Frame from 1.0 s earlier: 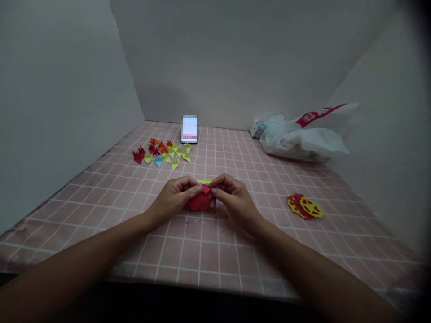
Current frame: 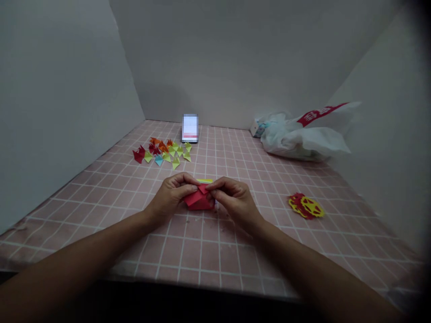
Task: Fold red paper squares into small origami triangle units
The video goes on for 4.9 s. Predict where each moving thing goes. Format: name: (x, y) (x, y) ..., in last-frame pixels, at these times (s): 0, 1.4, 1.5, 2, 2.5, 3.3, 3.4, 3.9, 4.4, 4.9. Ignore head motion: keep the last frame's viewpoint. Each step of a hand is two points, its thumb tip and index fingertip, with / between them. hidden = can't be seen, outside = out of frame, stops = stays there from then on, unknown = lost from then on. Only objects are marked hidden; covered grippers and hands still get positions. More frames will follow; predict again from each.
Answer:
left hand: (198, 189)/(198, 186) (202, 187)/(198, 195) (202, 186)/(198, 195) (203, 188)/(200, 197) (203, 187)/(197, 198) (203, 188)/(198, 197) (203, 188)/(200, 195) (206, 193)/(199, 195) (204, 193)/(198, 197) (208, 202)/(204, 199)
right hand: (210, 193)/(207, 191) (207, 189)/(212, 200) (206, 190)/(212, 199) (206, 191)/(215, 202) (207, 187)/(211, 198) (205, 192)/(211, 200) (205, 192)/(211, 201) (205, 195)/(210, 204) (206, 193)/(214, 203) (205, 194)/(209, 204)

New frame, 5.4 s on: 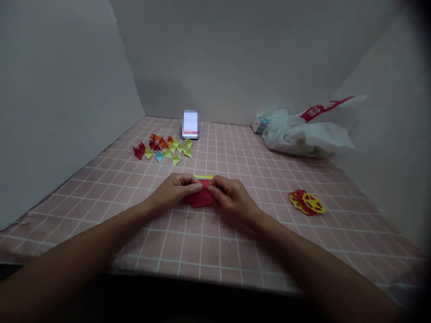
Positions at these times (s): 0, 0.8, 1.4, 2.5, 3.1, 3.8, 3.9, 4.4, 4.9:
left hand: (205, 187)/(198, 193) (201, 184)/(200, 184) (198, 185)/(198, 184) (202, 184)/(199, 191) (203, 184)/(199, 192) (201, 187)/(201, 191) (201, 188)/(201, 193) stops

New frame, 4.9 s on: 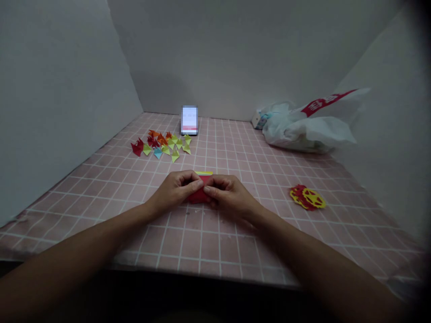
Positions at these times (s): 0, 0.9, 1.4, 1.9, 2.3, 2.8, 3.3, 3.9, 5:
right hand: (203, 189)/(208, 196) (205, 186)/(211, 192) (204, 183)/(207, 190) (204, 184)/(211, 200) (206, 181)/(214, 195) (204, 181)/(213, 195) (206, 182)/(210, 196) (207, 179)/(210, 180) (204, 186)/(204, 183)

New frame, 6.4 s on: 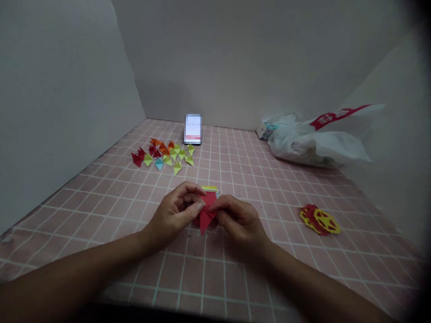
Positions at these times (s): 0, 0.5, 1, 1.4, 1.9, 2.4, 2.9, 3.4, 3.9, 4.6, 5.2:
folded red origami paper: (207, 215) (205, 211) (207, 213) (208, 213) (208, 213) (207, 211) (208, 211) (208, 211) (204, 210) (211, 210) (226, 191)
left hand: (204, 205)/(203, 197) (203, 200)/(198, 197) (207, 204)/(205, 199) (209, 202)/(202, 210) (208, 206)/(202, 212) (208, 205)/(205, 207) (206, 204)/(202, 211) (207, 206)/(201, 212) (206, 202)/(199, 209) (211, 204)/(205, 211) (228, 188)/(221, 193)
right hand: (215, 213)/(210, 215) (219, 197)/(211, 204) (212, 203)/(217, 214) (214, 199)/(219, 213) (212, 201)/(216, 216) (213, 202)/(214, 211) (210, 205)/(211, 214) (211, 203)/(217, 222) (205, 209)/(203, 207) (209, 208)/(219, 217) (220, 192)/(224, 205)

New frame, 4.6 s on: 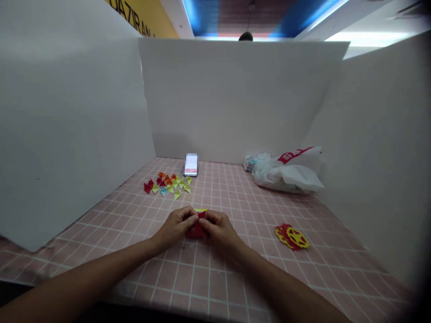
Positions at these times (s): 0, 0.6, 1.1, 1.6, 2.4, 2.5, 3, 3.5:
folded red origami paper: (199, 222) (210, 208) (210, 212) (208, 211) (209, 205) stops
left hand: (199, 216)/(196, 223) (212, 205)/(207, 210) (215, 202)/(210, 208) (210, 196)/(205, 205) (209, 198)/(204, 208) stops
right hand: (198, 220)/(206, 228) (206, 208)/(210, 219) (207, 207)/(209, 217) (208, 208)/(211, 218) (211, 203)/(211, 210) (211, 203)/(209, 211) (209, 206)/(208, 212) (209, 207)/(207, 214)

